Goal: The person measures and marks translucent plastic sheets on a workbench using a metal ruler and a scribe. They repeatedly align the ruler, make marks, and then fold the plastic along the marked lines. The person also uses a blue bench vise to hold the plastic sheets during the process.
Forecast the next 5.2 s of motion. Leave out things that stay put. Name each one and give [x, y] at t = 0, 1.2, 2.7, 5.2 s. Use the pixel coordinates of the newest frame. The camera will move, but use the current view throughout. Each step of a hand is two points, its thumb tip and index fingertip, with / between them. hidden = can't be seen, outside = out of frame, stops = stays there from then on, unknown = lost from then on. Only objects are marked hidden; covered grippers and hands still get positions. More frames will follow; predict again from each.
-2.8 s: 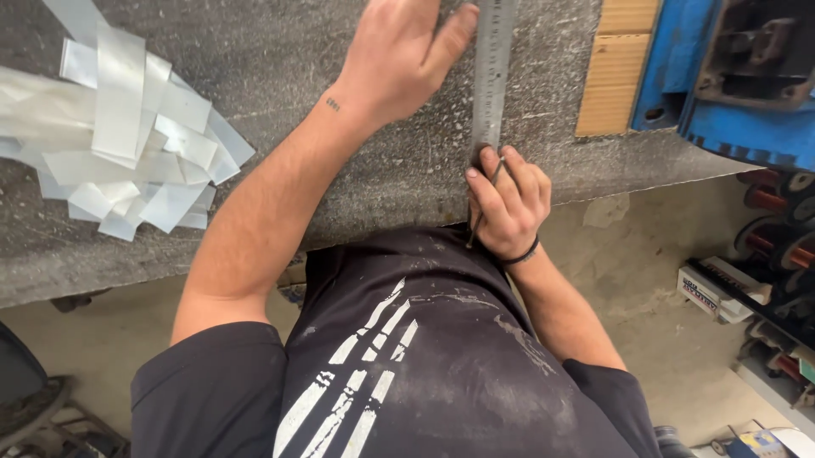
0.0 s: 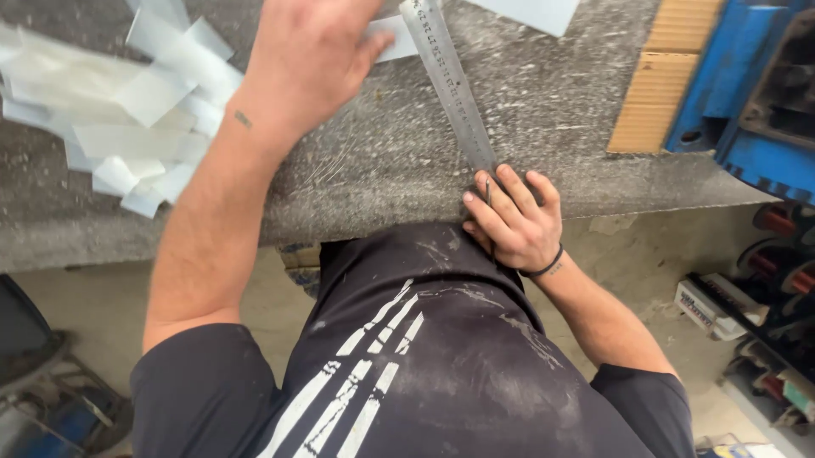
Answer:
short steel ruler: [455, 99] [431, 68] [432, 74] hidden
long metal nail scribe: [489, 204] [468, 192] outside [501, 55]
translucent plastic strip: hidden [335, 26] [355, 36] hidden
right hand: [467, 218]/[469, 193] [450, 151]/[441, 121] outside [458, 23]/[461, 17]

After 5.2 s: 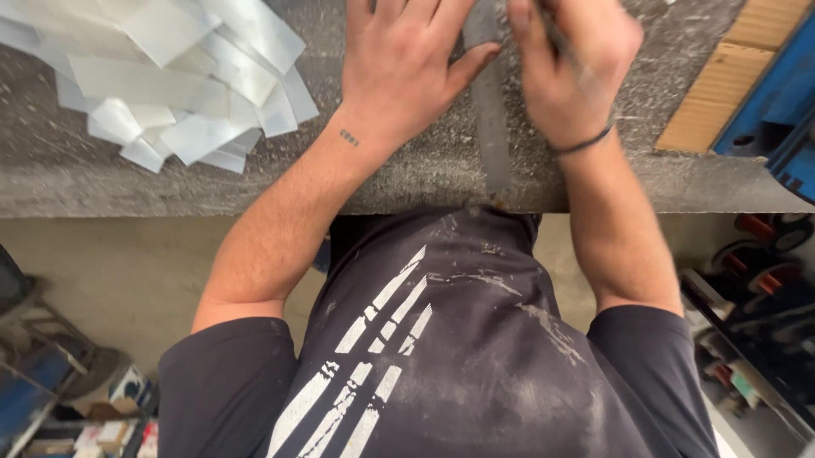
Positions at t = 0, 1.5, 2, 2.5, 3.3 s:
short steel ruler: hidden [449, 45] [453, 27] [434, 69] [439, 51]
long metal nail scribe: [564, 48] hidden [636, 69] [485, 184] [491, 192]

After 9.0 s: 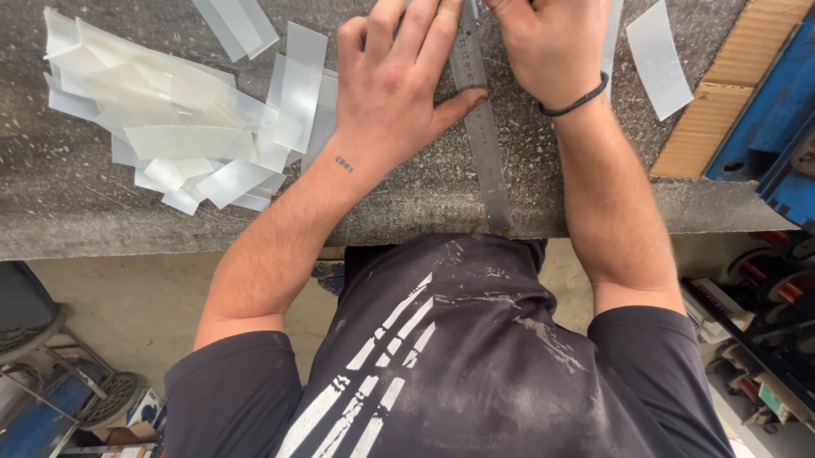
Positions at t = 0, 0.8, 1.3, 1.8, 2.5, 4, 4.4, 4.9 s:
short steel ruler: [478, 112] [467, 111] [461, 110] [466, 111] [462, 110] [479, 58] [476, 90] [524, 139]
long metal nail scribe: hidden outside [524, 29] [541, 37] [515, 47] [470, 84] [500, 52] [544, 5]
left hand: [461, 101]/outside [464, 95]/outside [463, 92]/outside [463, 89]/[436, 13] [460, 90]/[429, 4] [435, 81]/[468, 13] [448, 101]/[467, 2] [483, 5]/outside
right hand: outside/[507, 0] outside/[494, 0] outside/[478, 5] outside/[492, 13] outside/[487, 11] [468, 117]/[451, 78] [468, 116]/[466, 96] [513, 8]/outside

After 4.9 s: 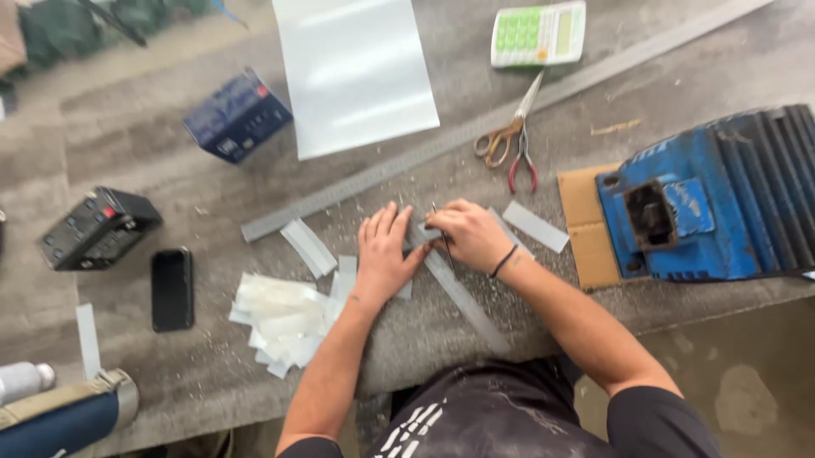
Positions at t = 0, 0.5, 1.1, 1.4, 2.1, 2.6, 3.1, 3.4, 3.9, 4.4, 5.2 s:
long metal nail scribe: [443, 237] [437, 224] [496, 259] [471, 249] [404, 222] stops
translucent plastic strip: [416, 233] [404, 205] [433, 240] [414, 257] [453, 299] [451, 305] [457, 288] [458, 296] [467, 289] [468, 300] [484, 285]
left hand: [427, 245]/[405, 207] [430, 244]/[405, 208] [449, 260]/[451, 245] [422, 257]/[395, 218] [460, 296]/[460, 283] [452, 300]/[451, 292] [448, 303]/[447, 296] [458, 315]/[445, 307] [462, 300]/[451, 299] [462, 299]/[462, 296] [461, 299]/[465, 275]
right hand: [435, 242]/[429, 223] [427, 217]/[430, 205] [467, 250]/[461, 248] [473, 248]/[460, 224] [471, 293]/[470, 281] [462, 297]/[458, 287] [455, 296]/[463, 293] [451, 298]/[466, 299] [468, 293]/[474, 287] [470, 294]/[477, 290] [480, 279]/[493, 272]

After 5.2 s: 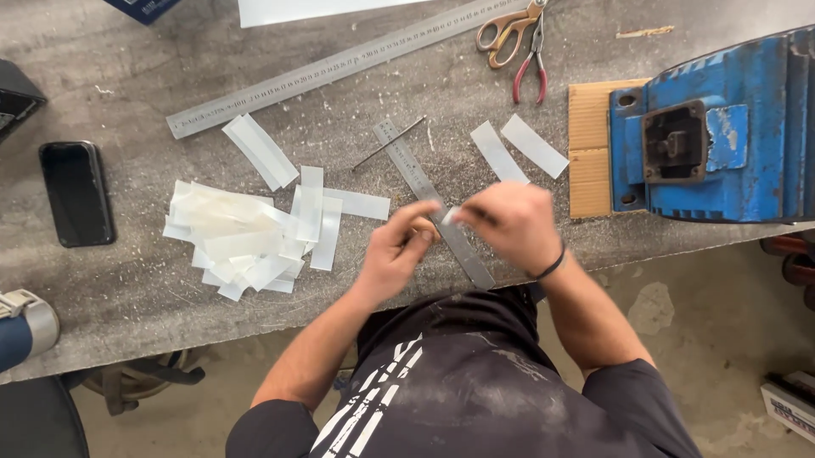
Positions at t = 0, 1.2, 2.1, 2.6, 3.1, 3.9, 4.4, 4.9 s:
short steel ruler: [428, 198] [438, 213] [436, 200] [415, 187] [425, 211] [421, 194] stops
long metal nail scribe: [388, 142] [388, 142] [388, 142] [388, 142] [348, 140] [440, 127] [456, 126] [454, 121]
translucent plastic strip: [452, 216] [523, 119] stops
translucent plastic strip: [357, 205] [369, 171] [364, 161] [374, 161] [362, 166] [370, 162] stops
left hand: [430, 235]/[436, 209] [412, 213]/[401, 171] [427, 208]/[403, 162] [419, 204]/[408, 166] [425, 209]/[409, 168] [431, 214]/[408, 164] stops
right hand: [453, 216]/[468, 209] [434, 278]/[439, 236] [439, 290]/[445, 239] [415, 279]/[422, 225] [375, 142]/[363, 124] [453, 113]/[453, 114] [437, 137]/[443, 131] [421, 136]/[435, 137]

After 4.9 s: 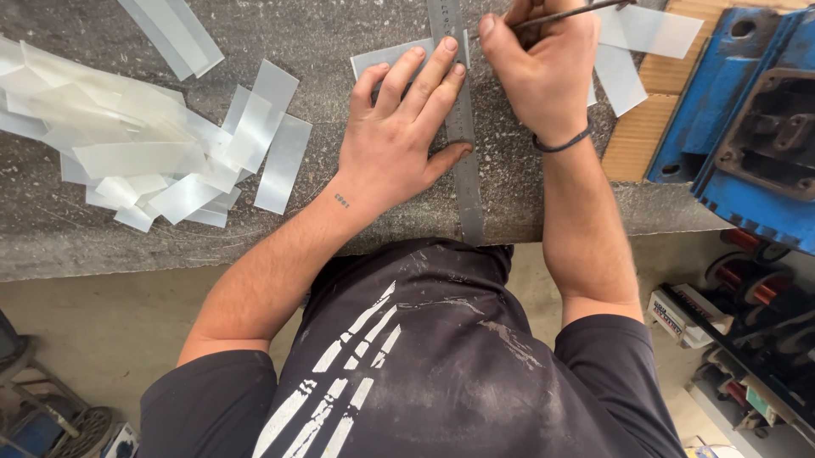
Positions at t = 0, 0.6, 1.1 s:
long metal nail scribe: [560, 15] [546, 29] [551, 33]

